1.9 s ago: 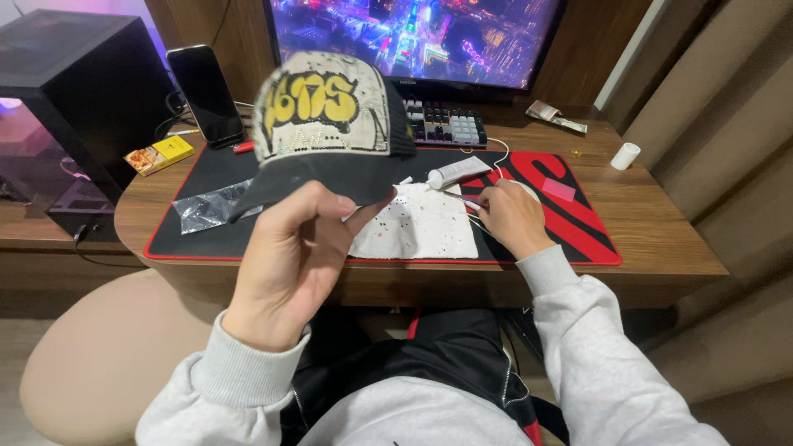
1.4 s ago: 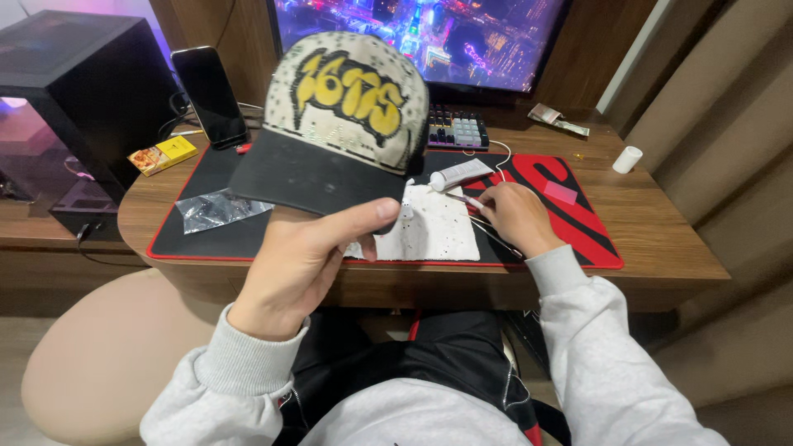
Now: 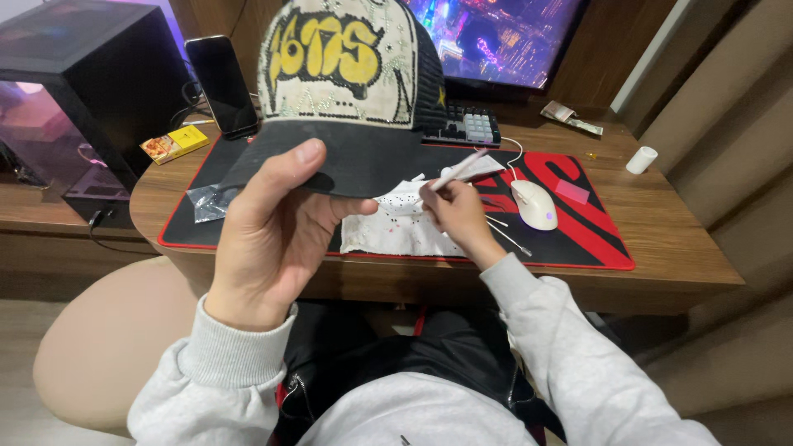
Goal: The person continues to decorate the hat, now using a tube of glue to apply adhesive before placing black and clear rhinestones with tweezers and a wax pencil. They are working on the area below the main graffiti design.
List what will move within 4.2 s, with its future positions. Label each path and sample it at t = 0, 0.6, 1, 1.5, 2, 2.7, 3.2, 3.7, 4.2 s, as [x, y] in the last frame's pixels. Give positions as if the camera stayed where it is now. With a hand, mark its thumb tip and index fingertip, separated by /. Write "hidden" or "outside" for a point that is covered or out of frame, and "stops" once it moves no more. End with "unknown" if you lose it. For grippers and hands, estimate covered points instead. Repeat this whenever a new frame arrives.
black and white cap with yellow graffiti: [341, 99] [318, 100] [319, 100] [329, 101] [395, 136] [444, 171] stops
white wax pencil with pink end: [456, 170] [432, 162] [427, 163] [436, 160] [640, 115] [687, 219] [671, 221] [663, 222] [690, 221]
left hand: [310, 157]/[314, 161] [290, 144]/[292, 155] [287, 144]/[292, 149] [297, 146]/[307, 147] [378, 171]/[411, 154] [429, 240]/[459, 207] [427, 238]/[466, 239] [427, 237]/[470, 251] [412, 228]/[448, 202]
right hand: [421, 187]/[422, 192] [409, 182]/[408, 186] [404, 182]/[405, 187] [408, 178]/[407, 183] [555, 122]/[549, 128] [532, 196]/[538, 192] [524, 195]/[529, 193] [520, 196]/[525, 194] [547, 193]/[547, 187]

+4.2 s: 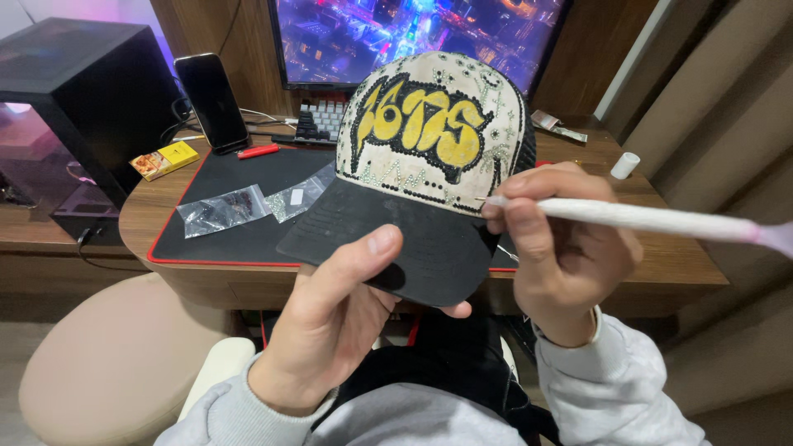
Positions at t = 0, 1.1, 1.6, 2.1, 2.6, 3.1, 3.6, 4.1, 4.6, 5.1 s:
black and white cap with yellow graffiti: [416, 176] [339, 140] [318, 127] [328, 135] [334, 141] [359, 157] [389, 174] stops
white wax pencil with pink end: [644, 219] [509, 147] [429, 172] [421, 176] [424, 175] [553, 108] [583, 174] [576, 184] stops
left hand: [391, 233]/[427, 208] [330, 175]/[350, 164] [291, 160]/[310, 154] [298, 162]/[313, 151] [304, 165]/[327, 146] [342, 182]/[357, 183] [367, 218]/[411, 213] [369, 220]/[410, 198] [369, 220]/[410, 207] [371, 220]/[410, 208]
right hand: [521, 197]/[521, 192] [471, 145]/[472, 157] [404, 190]/[404, 193] [398, 192]/[401, 195] [400, 192]/[404, 197] [493, 113]/[490, 122] [473, 171]/[475, 177] [465, 178]/[471, 183] stops

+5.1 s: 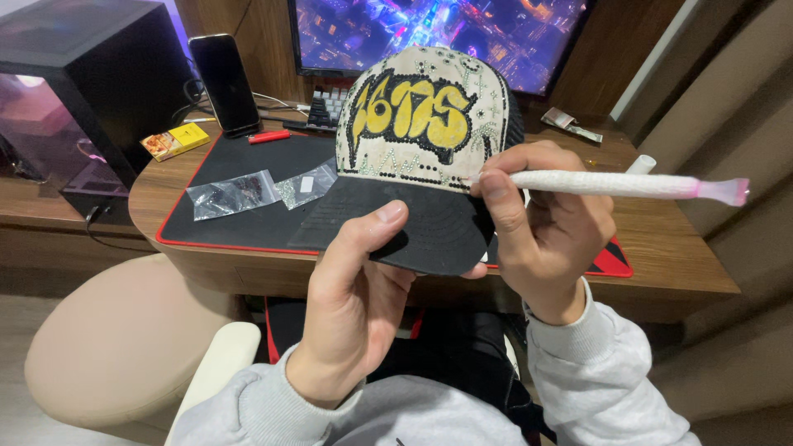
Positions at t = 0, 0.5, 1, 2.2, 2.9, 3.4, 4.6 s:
black and white cap with yellow graffiti: [418, 161] [403, 128] [388, 121] [319, 98] [295, 97] [302, 97] [425, 152]
white wax pencil with pink end: [612, 185] [659, 124] [539, 133] [438, 170] [439, 162] [440, 164] [617, 190]
left hand: [399, 211]/[439, 201] [375, 207]/[405, 176] [365, 193]/[387, 157] [319, 164]/[328, 160] [295, 154]/[309, 147] [305, 158]/[323, 152] [400, 231]/[411, 215]
right hand: [496, 171]/[497, 176] [605, 111]/[591, 120] [501, 126]/[501, 131] [411, 187]/[412, 189] [416, 177]/[417, 184] [416, 177]/[417, 183] [507, 163]/[508, 171]

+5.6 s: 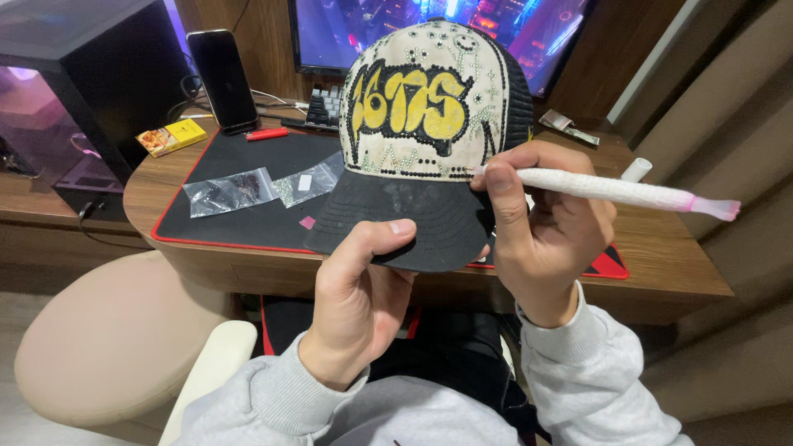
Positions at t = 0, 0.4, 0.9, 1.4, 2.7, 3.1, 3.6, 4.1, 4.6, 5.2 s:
black and white cap with yellow graffiti: [424, 146] [422, 146] [412, 133] [410, 128] [375, 109] [385, 114] [407, 130] [429, 144] stops
white wax pencil with pink end: [607, 190] [608, 190] [650, 132] hidden [452, 158] [466, 159] [645, 121] [624, 186] [617, 198] [615, 199]
left hand: [404, 228]/[414, 213] [405, 228]/[413, 212] [382, 211]/[409, 189] [369, 207]/[393, 172] [329, 178]/[349, 143] [338, 182]/[355, 144] [371, 198]/[388, 188] [392, 221]/[406, 195] [396, 225]/[414, 192] [398, 225]/[417, 197]
right hand: [501, 163]/[502, 169] [502, 161]/[503, 169] [591, 112]/[580, 122] [468, 184]/[483, 186] [436, 201]/[433, 201] [434, 179]/[432, 181] [581, 112]/[577, 120] [516, 156]/[524, 162] [509, 164]/[514, 166] [508, 165]/[509, 169]

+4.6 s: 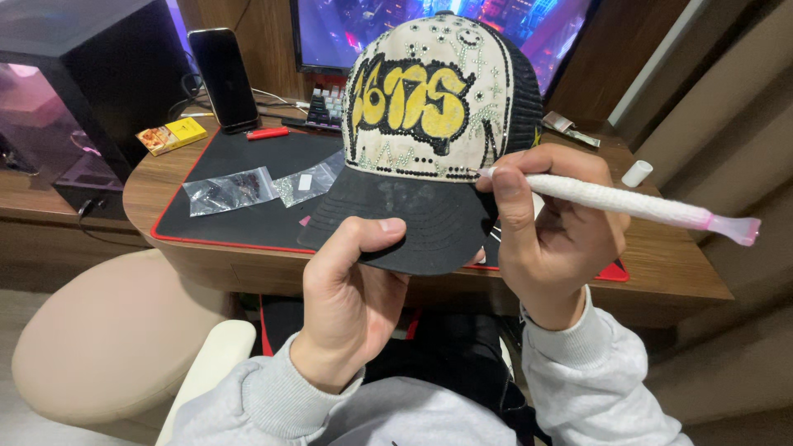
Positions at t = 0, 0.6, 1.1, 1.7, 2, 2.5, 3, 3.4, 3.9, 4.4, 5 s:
black and white cap with yellow graffiti: [428, 144] [426, 144] [426, 143] [426, 143] [413, 134] [381, 124] [359, 120] [363, 126] [358, 128] [359, 127] [346, 103]
white wax pencil with pink end: [619, 202] [616, 202] [615, 202] [637, 188] [650, 149] [592, 125] [477, 195] [482, 205] [463, 197] [470, 217] [507, 193]
left hand: [395, 227]/[413, 193] [397, 226]/[416, 199] [398, 227]/[412, 201] [386, 215]/[406, 189] [370, 192]/[398, 169] [356, 184]/[372, 154] [349, 179]/[356, 165] [337, 177]/[342, 164] [369, 190]/[355, 177] [365, 189]/[357, 177] [343, 166]/[338, 158]
right hand: [510, 166]/[515, 168] [509, 167]/[510, 172] [507, 166]/[508, 174] [532, 153]/[543, 161] [562, 121]/[570, 132] [533, 99]/[538, 95] [484, 185]/[463, 168] [477, 191]/[470, 181] [465, 207]/[457, 168] [464, 218]/[460, 196] [502, 198]/[504, 181]

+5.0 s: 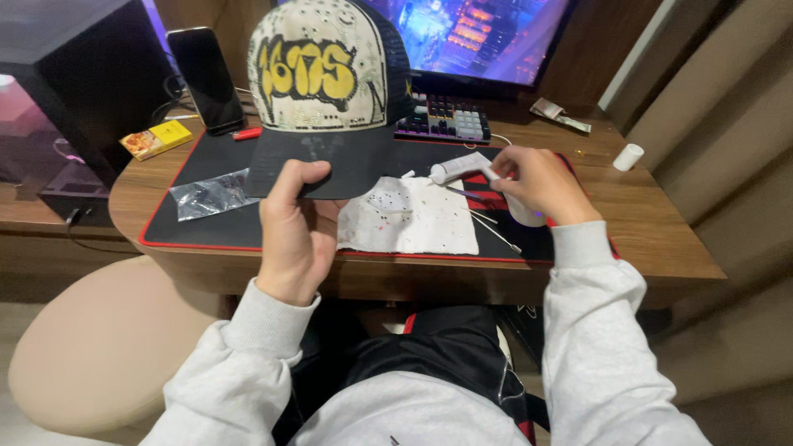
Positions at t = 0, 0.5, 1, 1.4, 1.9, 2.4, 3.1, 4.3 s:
black and white cap with yellow graffiti: [327, 99] [332, 104] [332, 106] [343, 112] [378, 122] [413, 135] [417, 140] [402, 144]
white wax pencil with pink end: [498, 183] [458, 200] [466, 201] [466, 201] [466, 201] hidden hidden hidden
thin metal pick tool: [497, 233] [497, 233] [497, 233] [497, 236] [576, 149] [557, 248] [598, 228] [509, 186]
left hand: [327, 164]/[322, 156] [325, 166]/[325, 158] [327, 169]/[326, 161] [336, 177]/[334, 165] [362, 186]/[353, 169] [390, 229]/[380, 183] [384, 233]/[384, 206] [371, 219]/[370, 207]
right hand: [494, 188]/[495, 171] [463, 208]/[462, 196] [492, 208]/[491, 206] [496, 240]/[496, 236] [559, 155]/[576, 148] [513, 207]/[508, 191] [513, 191]/[517, 176] [520, 176]/[530, 163]

